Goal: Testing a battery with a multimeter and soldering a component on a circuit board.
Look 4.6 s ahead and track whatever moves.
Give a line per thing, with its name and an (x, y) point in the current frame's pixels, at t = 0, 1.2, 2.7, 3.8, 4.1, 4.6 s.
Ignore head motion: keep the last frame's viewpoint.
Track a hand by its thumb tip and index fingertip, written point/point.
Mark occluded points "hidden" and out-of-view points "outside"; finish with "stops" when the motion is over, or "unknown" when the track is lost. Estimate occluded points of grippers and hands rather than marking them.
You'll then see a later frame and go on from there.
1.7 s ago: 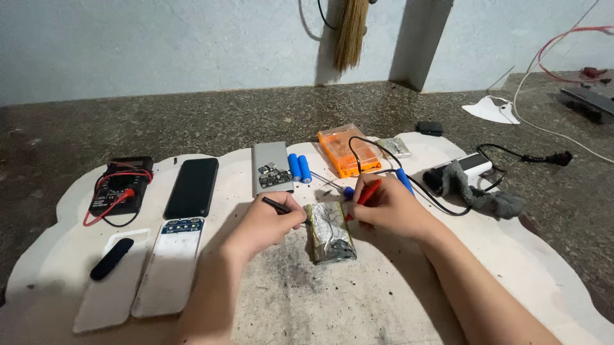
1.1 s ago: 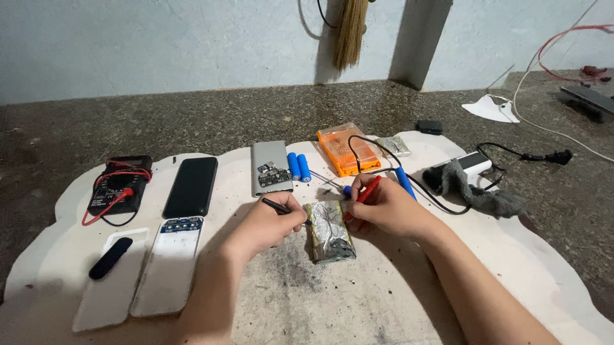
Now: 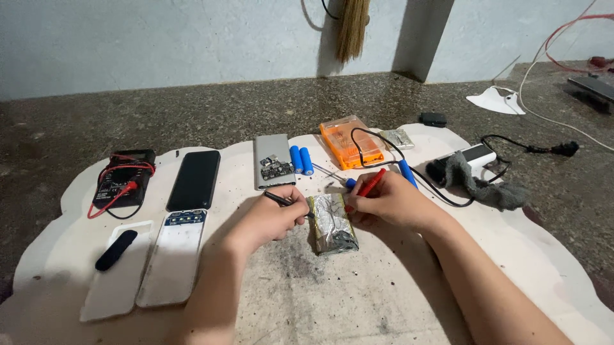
black multimeter probe: (283, 201) (284, 200) (293, 202) (293, 203) (297, 209) (297, 208)
red multimeter probe: (368, 188) (370, 190) (365, 194) stops
left hand: (305, 209)/(303, 210) (303, 212)/(301, 215) (316, 209)/(307, 219) (316, 208)/(307, 222) (315, 223)/(305, 229) (317, 222)/(306, 230)
right hand: (353, 209)/(350, 209) (357, 213)/(356, 209) (350, 213)/(353, 212) (350, 211)/(353, 211) (348, 223)/(353, 223) (351, 218)/(353, 219)

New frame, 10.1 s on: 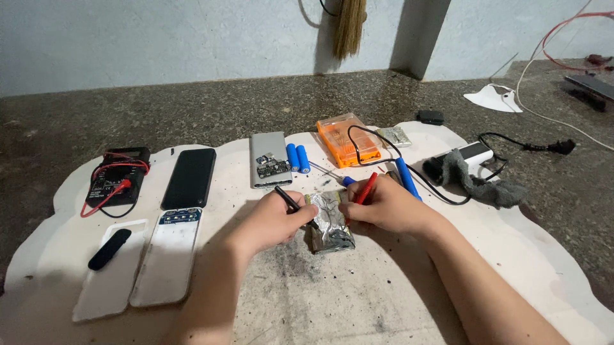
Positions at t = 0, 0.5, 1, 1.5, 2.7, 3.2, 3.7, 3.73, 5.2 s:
silver foil pouch battery: (329, 222) (329, 222) (329, 222) (330, 221) (331, 212) (337, 223) (333, 234) stops
red multimeter probe: (364, 193) (364, 192) (365, 191) (374, 184) (375, 176) (377, 173) (368, 181) (368, 181) (364, 186)
left hand: (314, 210)/(301, 225) (313, 211)/(304, 224) (312, 213)/(303, 224) (298, 201)/(297, 207) (310, 194)/(311, 202) (314, 203)/(309, 212) (318, 204)/(306, 214) (316, 202)/(304, 212) (311, 199)/(308, 201)
right hand: (348, 216)/(357, 220) (347, 214)/(357, 222) (348, 216)/(353, 224) (352, 196)/(360, 204) (368, 162)/(372, 185) (362, 164)/(358, 170) (343, 185)/(347, 199) (343, 186)/(348, 200) (344, 198)/(348, 199)

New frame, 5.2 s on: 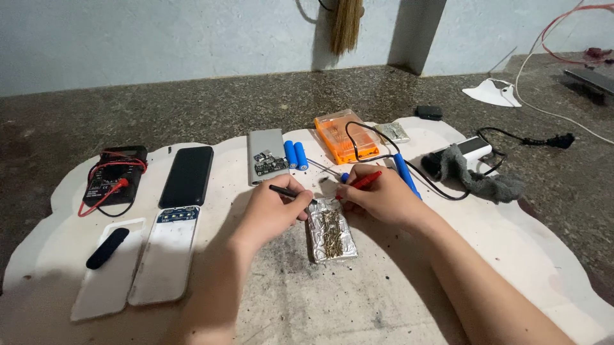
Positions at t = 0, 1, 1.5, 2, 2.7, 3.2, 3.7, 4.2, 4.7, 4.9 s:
red multimeter probe: (362, 183) (363, 182) (364, 183) (363, 183) (362, 185) (363, 184) (363, 184) (357, 185) (350, 193) (350, 192)
left hand: (308, 196)/(306, 199) (308, 197)/(305, 199) (306, 199)/(306, 200) (306, 201)/(305, 199) (306, 204)/(304, 200) (307, 204)/(305, 200) (305, 202)/(304, 199) (299, 198)/(300, 197) (297, 204)/(299, 203) (298, 206)/(299, 204)
right hand: (342, 195)/(346, 196) (341, 195)/(347, 197) (340, 196)/(346, 195) (341, 196)/(346, 192) (338, 197)/(344, 193) (339, 197)/(345, 194) (341, 197)/(344, 195) (331, 199)/(336, 200) (326, 207)/(330, 203) (325, 206)/(330, 204)

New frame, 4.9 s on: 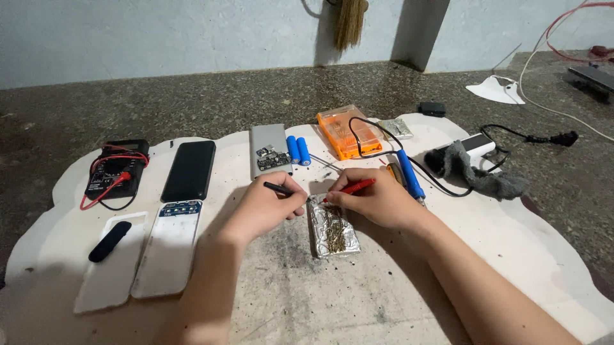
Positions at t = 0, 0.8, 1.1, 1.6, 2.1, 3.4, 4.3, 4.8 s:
red multimeter probe: (353, 188) (354, 187) (354, 186) (353, 185) (354, 184) (356, 183) (357, 183) (370, 176)
right hand: (328, 201)/(332, 200) (328, 201)/(330, 199) (327, 203)/(330, 198) (326, 202)/(329, 198) (329, 199)/(332, 197) (333, 199)/(335, 196) (334, 200)/(335, 196) (352, 191)/(348, 189)

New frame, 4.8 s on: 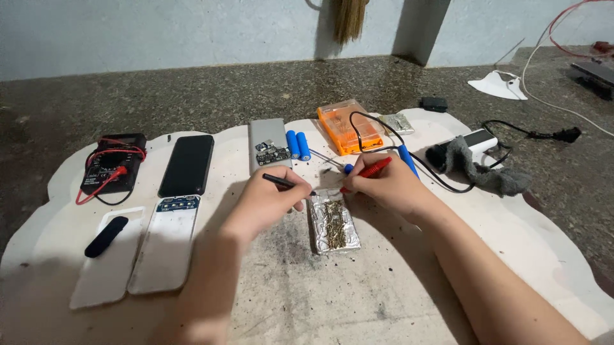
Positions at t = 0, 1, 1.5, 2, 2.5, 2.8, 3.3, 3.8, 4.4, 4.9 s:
black multimeter probe: (282, 183) (296, 189) stops
left hand: (308, 192)/(308, 191) (318, 197)/(317, 195) (318, 197)/(317, 194) (321, 199)/(319, 197) stops
right hand: (351, 186)/(348, 184) (342, 194)/(345, 190) (340, 193)/(343, 189) (347, 193)/(350, 193) (346, 197)/(349, 195) (348, 193)/(351, 193) (346, 196)/(349, 196) (345, 197)/(346, 195) (342, 196)/(344, 193) (340, 196)/(343, 193)

